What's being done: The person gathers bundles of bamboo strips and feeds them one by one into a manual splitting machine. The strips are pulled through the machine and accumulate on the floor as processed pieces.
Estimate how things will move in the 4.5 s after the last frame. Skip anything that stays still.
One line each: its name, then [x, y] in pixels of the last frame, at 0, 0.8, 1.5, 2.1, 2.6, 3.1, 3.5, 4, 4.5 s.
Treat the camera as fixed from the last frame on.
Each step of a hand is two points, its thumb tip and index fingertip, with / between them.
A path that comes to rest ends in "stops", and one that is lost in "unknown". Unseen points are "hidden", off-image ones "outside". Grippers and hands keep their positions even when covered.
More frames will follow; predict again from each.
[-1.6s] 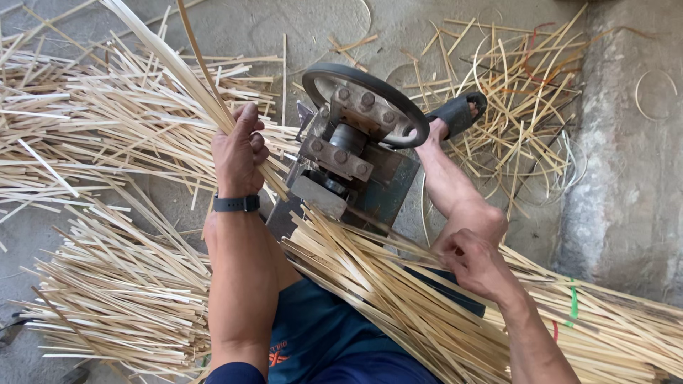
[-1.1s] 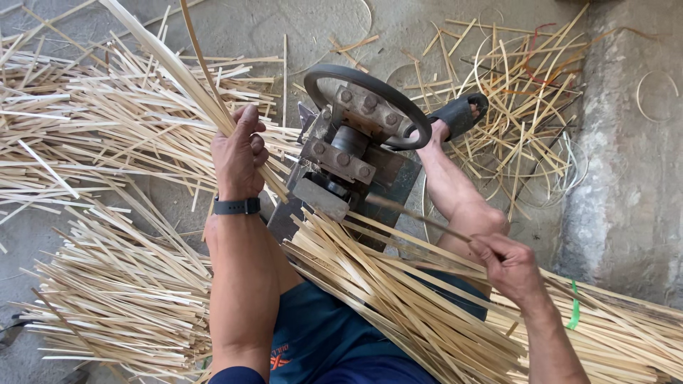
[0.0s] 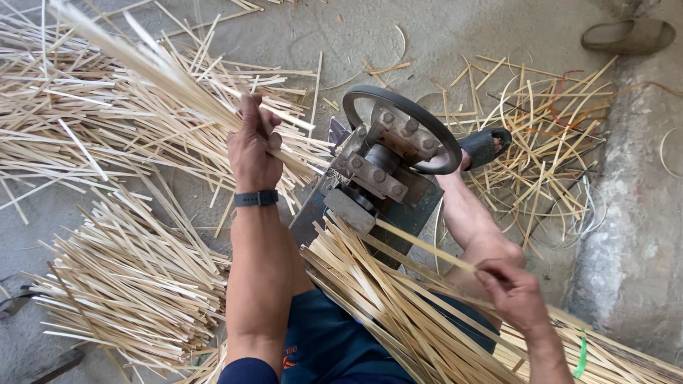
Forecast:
bunch of split bamboo strips: [197, 98] [242, 90] [235, 88] [204, 92] [249, 83] [178, 57] [347, 107] [238, 140] [160, 94]
single bamboo strip: [480, 272] [420, 199] [278, 90] hidden hidden hidden hidden hidden hidden
single bamboo strip: hidden hidden [492, 278] [535, 265] [414, 198] [218, 79] [447, 134] [533, 152] [545, 268]
left hand: [244, 99]/[260, 100] [294, 111]/[295, 114] [289, 100]/[295, 101] [245, 107]/[263, 110] [305, 112]/[306, 121] [246, 84]/[259, 95] [357, 231]/[365, 231] [257, 240]/[269, 227] [226, 134]/[245, 136]
right hand: [477, 277]/[477, 266] [459, 229]/[459, 226] [483, 278]/[483, 268] [520, 257]/[522, 256] [451, 230]/[458, 227] [455, 231]/[456, 216] [424, 148]/[417, 138] [558, 166]/[557, 168] [498, 246]/[503, 244]

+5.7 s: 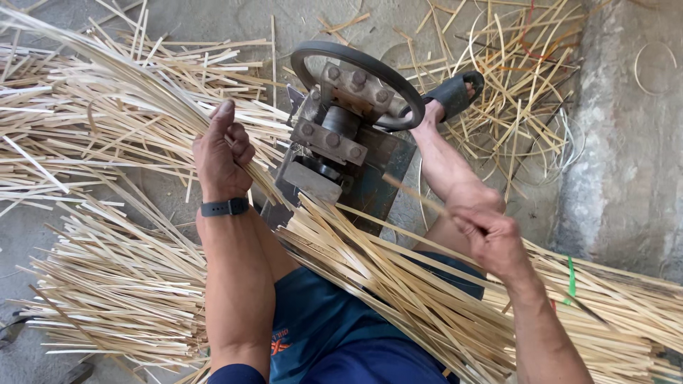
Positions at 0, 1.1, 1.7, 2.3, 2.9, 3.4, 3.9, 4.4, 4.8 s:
bunch of split bamboo strips: [171, 105] [131, 119] [169, 93] [162, 54] [53, 118] [187, 89] [177, 89] [180, 83] [192, 79]
single bamboo strip: hidden [479, 224] [382, 168] [267, 139] hidden hidden hidden hidden hidden
single bamboo strip: hidden hidden hidden hidden [516, 207] [392, 173] hidden hidden hidden
single bamboo strip: hidden hidden hidden hidden hidden hidden [445, 233] [466, 198] [208, 70]
left hand: [225, 105]/[229, 105] [177, 101]/[197, 100] [250, 107]/[244, 106] [232, 96]/[245, 89] [130, 112]/[160, 106] [254, 109]/[254, 103] [231, 96]/[243, 100] [245, 95]/[247, 94] [250, 94]/[261, 98]
right hand: [453, 221]/[450, 211] [472, 229]/[470, 219] [422, 195]/[428, 184] [402, 182]/[399, 148] [520, 202]/[520, 196] [424, 193]/[427, 185] [442, 244]/[440, 237] [439, 197]/[447, 179] [415, 238]/[420, 221]

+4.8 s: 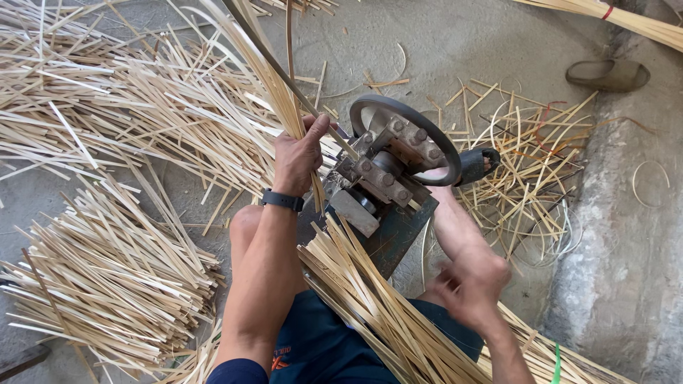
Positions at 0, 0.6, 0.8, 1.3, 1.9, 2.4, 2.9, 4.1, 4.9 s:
bunch of split bamboo strips: [277, 91] [230, 91] [247, 91] [282, 95] [248, 93] [266, 93] [287, 91] [282, 98] [278, 91]
single bamboo strip: hidden [504, 277] [522, 277] [414, 204] hidden hidden hidden hidden hidden
single bamboo strip: hidden hidden hidden [479, 280] [540, 284] [532, 278] [351, 152] hidden hidden
left hand: [324, 117]/[328, 122] [261, 88]/[274, 103] [278, 98]/[290, 110] [330, 116]/[329, 122] [273, 90]/[288, 91] [310, 109]/[305, 118] [330, 118]/[334, 122] [331, 124]/[330, 121] [326, 114]/[323, 114]
right hand: [429, 285]/[436, 269] [496, 281]/[496, 267] [505, 272]/[511, 258] [452, 265]/[463, 248] [499, 292]/[503, 286] [498, 263]/[497, 253] [454, 261]/[461, 245] [440, 281]/[442, 269] [490, 261]/[493, 251]

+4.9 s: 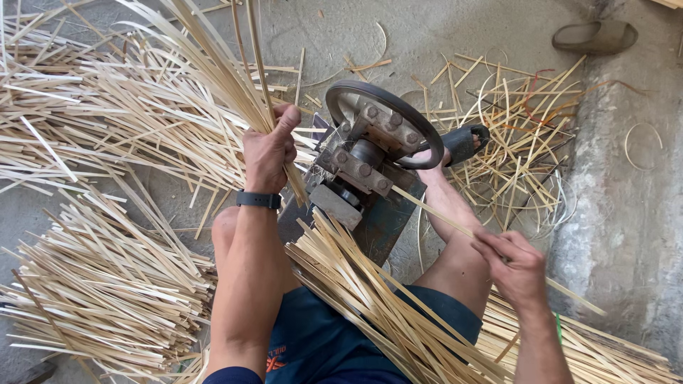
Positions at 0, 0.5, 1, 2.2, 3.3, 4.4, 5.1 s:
bunch of split bamboo strips: [240, 91] [240, 94] [194, 101] [217, 94] [194, 113] [129, 88] [211, 97]
single bamboo strip: [491, 245] [271, 105] hidden hidden hidden hidden hidden
left hand: [293, 110]/[291, 111] [286, 110]/[297, 120] [237, 101]/[250, 116] [273, 140]/[292, 145] [247, 127]/[255, 153] [198, 105]/[209, 115] [254, 104]/[253, 116]
right hand: [476, 244]/[478, 233] [415, 307]/[412, 302] [509, 267]/[508, 256] [409, 215]/[409, 192] [411, 206]/[416, 197] [454, 227]/[456, 218] [379, 322]/[394, 246]

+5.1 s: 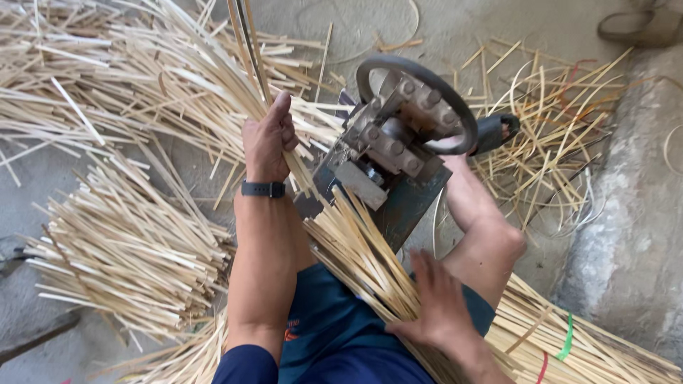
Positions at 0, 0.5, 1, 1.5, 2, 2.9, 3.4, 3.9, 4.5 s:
bunch of split bamboo strips: [243, 85] [251, 97] [260, 95] [256, 99] [252, 87] [232, 77] [250, 82] [288, 86] [294, 99]
bundle of unsplit bamboo strips: [386, 283] [393, 282] [413, 269] [411, 266] [427, 288] stops
single bamboo strip: hidden hidden hidden hidden hidden [487, 280] [499, 249] hidden hidden
left hand: [285, 94]/[283, 106] [295, 102]/[295, 105] [290, 102]/[288, 115] [285, 103]/[280, 119] [290, 96]/[291, 110] [274, 89]/[291, 95] [304, 107]/[298, 118] [329, 109]/[332, 103] [338, 167]/[330, 142]
right hand: [394, 322]/[415, 247] [421, 337]/[410, 276] [446, 273]/[460, 231] [425, 289]/[429, 281] [520, 253]/[525, 251] [469, 276]/[470, 270] [489, 252]/[495, 240] [459, 270]/[460, 260] [522, 283]/[525, 275]

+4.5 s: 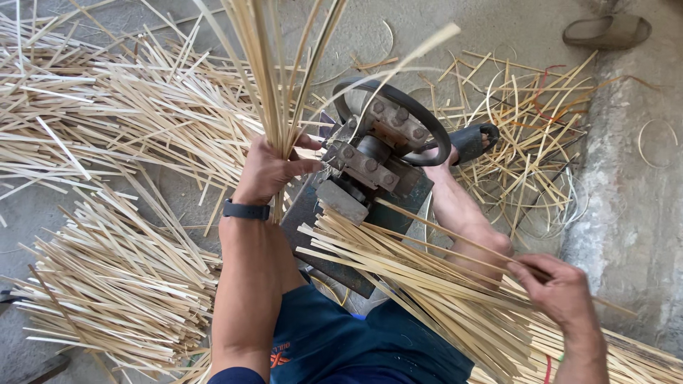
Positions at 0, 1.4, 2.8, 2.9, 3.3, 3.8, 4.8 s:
bunch of split bamboo strips: [272, 101] [217, 95] [204, 96] [205, 96] [207, 94] [251, 91] [244, 95]
single bamboo strip: hidden hidden hidden hidden [519, 262] [401, 188] hidden
left hand: [320, 166]/[311, 142] [258, 103]/[262, 115] [239, 94]/[256, 97] [233, 94]/[251, 93] [237, 95]/[254, 103] [301, 112]/[301, 120] [290, 109]/[291, 112]
right hand: [510, 270]/[512, 262] [503, 262]/[505, 246] [464, 271]/[464, 251] [462, 272]/[463, 261] [519, 266]/[520, 256] [456, 241]/[463, 227] [485, 245]/[488, 230]

